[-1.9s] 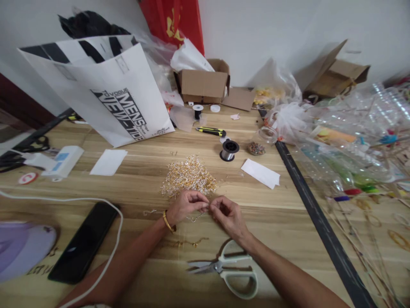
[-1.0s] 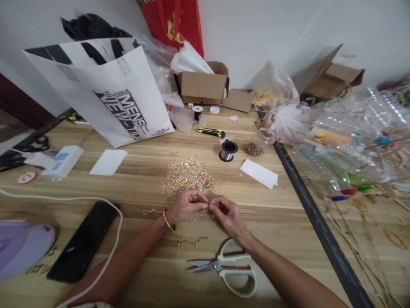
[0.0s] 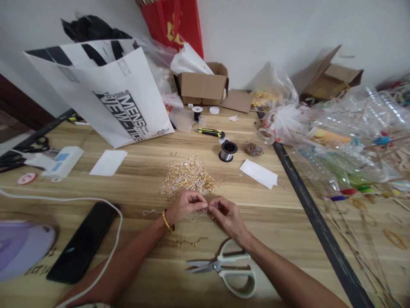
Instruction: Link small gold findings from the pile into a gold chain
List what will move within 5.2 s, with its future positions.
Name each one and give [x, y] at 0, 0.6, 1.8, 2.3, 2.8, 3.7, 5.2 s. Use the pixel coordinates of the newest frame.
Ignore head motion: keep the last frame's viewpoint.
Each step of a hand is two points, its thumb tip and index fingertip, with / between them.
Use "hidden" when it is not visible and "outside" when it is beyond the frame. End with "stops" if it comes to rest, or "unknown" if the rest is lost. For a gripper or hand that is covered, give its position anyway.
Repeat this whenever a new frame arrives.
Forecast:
small gold chain piece: [208, 206] [208, 204] [200, 203] [200, 204] [204, 202] [207, 205] [208, 205]
left hand: [210, 206]/[207, 208] [209, 203]/[206, 206] [203, 193]/[201, 196] [203, 195]/[202, 198] [203, 194]/[204, 195] [208, 205]/[206, 206] [209, 204]/[207, 207]
right hand: [209, 208]/[210, 210] [210, 206]/[210, 210] [200, 225]/[196, 223] [200, 220]/[198, 222] [207, 208]/[207, 212] [209, 206]/[208, 207] [208, 208]/[210, 206]

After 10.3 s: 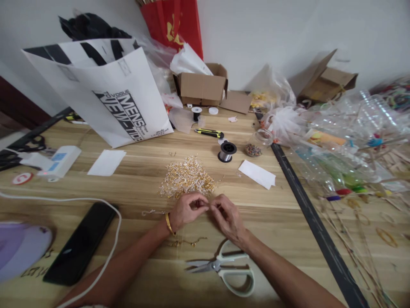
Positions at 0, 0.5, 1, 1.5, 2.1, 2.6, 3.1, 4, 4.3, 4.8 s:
small gold chain piece: [209, 204] [208, 201] [210, 205] [205, 202] [204, 201] [205, 203] [210, 205] [210, 205] [209, 204] [215, 198]
left hand: [208, 208]/[208, 207] [208, 204]/[206, 205] [211, 206]/[210, 208] [203, 194]/[202, 196] [202, 193]/[200, 195] [204, 197]/[202, 198] [210, 209]/[211, 209] [210, 208]/[210, 209] [210, 207]/[209, 207] [207, 199]/[206, 201]
right hand: [214, 208]/[211, 211] [207, 214]/[209, 193] [206, 213]/[204, 197] [208, 209]/[208, 212] [209, 209]/[207, 209] [208, 209]/[212, 215] [209, 213]/[208, 202] [209, 209]/[209, 210] [210, 208]/[209, 209] [218, 199]/[218, 202]

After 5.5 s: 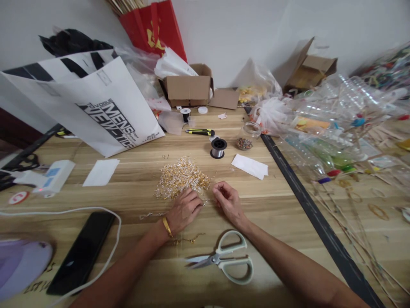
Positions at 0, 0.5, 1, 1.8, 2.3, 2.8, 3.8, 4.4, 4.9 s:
small gold chain piece: [211, 187] [209, 190] [205, 197] [205, 197] [206, 196] [206, 195] [206, 200] [203, 201] [203, 203]
tiny gold finding: hidden hidden hidden [203, 211] [204, 207] [203, 204] stops
left hand: [203, 205]/[202, 208] [202, 209]/[200, 211] [201, 214]/[201, 218] [206, 215]/[202, 214] [204, 208]/[207, 211] [202, 203]/[205, 205] stops
right hand: [213, 189]/[214, 193] [211, 191]/[212, 193] [207, 199]/[207, 202] [207, 200]/[208, 203] [208, 198]/[209, 200] [208, 197]/[210, 199] [207, 199]/[208, 201] [205, 203]/[204, 204] [203, 205]/[202, 203]

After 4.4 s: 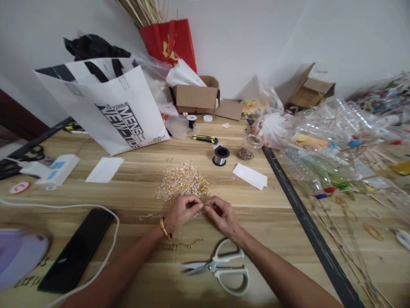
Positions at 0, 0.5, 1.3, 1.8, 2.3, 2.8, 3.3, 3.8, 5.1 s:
small gold chain piece: [204, 206] [204, 208] [204, 208] [204, 206] [204, 207] [207, 200] [210, 198] [210, 197] [206, 196]
left hand: [203, 205]/[201, 211] [205, 207]/[204, 210] [204, 205]/[203, 209] [203, 204]/[202, 208] [202, 203]/[202, 207] [198, 192]/[198, 195] [199, 192]/[201, 194] [202, 197]/[200, 199] [192, 189]/[193, 191]
right hand: [206, 208]/[205, 209] [205, 210]/[203, 208] [206, 209]/[205, 212] [207, 208]/[204, 211] [207, 208]/[204, 209] [211, 203]/[209, 207] [212, 199]/[212, 202] [211, 199]/[213, 202] [206, 199]/[209, 203]

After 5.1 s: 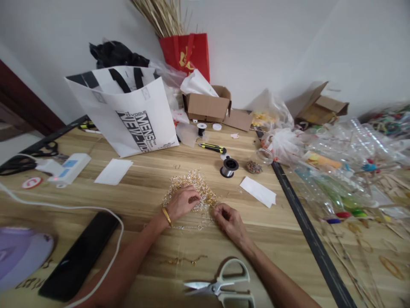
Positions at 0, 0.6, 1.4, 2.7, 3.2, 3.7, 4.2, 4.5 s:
left hand: [199, 200]/[200, 202] [205, 207]/[202, 210] [201, 201]/[201, 203] [197, 199]/[199, 204] [196, 206]/[194, 207] [187, 208]/[186, 212] [186, 207]/[186, 210] [184, 210]/[182, 213]

